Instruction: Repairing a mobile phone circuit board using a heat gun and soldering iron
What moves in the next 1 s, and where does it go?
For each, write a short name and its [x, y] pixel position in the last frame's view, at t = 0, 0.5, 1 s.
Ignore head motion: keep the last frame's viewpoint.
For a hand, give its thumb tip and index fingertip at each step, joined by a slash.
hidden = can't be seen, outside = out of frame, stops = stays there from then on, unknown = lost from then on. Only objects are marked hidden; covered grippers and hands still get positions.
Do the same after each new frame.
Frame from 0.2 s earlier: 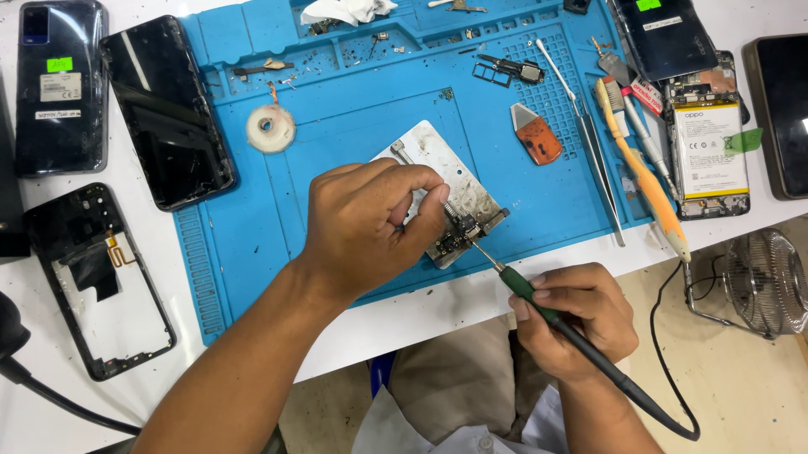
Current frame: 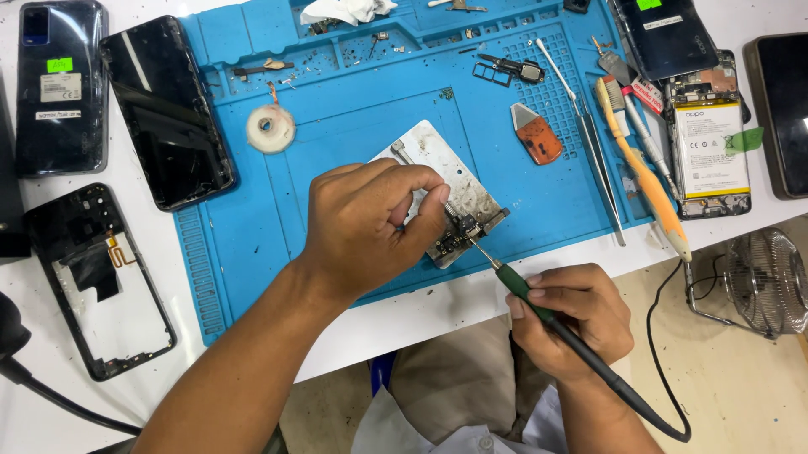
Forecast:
green and black soldering iron: [569, 337] [573, 338] [588, 335]
left hand: [438, 182]/[434, 198] [437, 183]/[433, 198] [359, 118]/[366, 125]
right hand: [514, 297]/[538, 297] [515, 299]/[542, 299] [528, 295]/[555, 297]

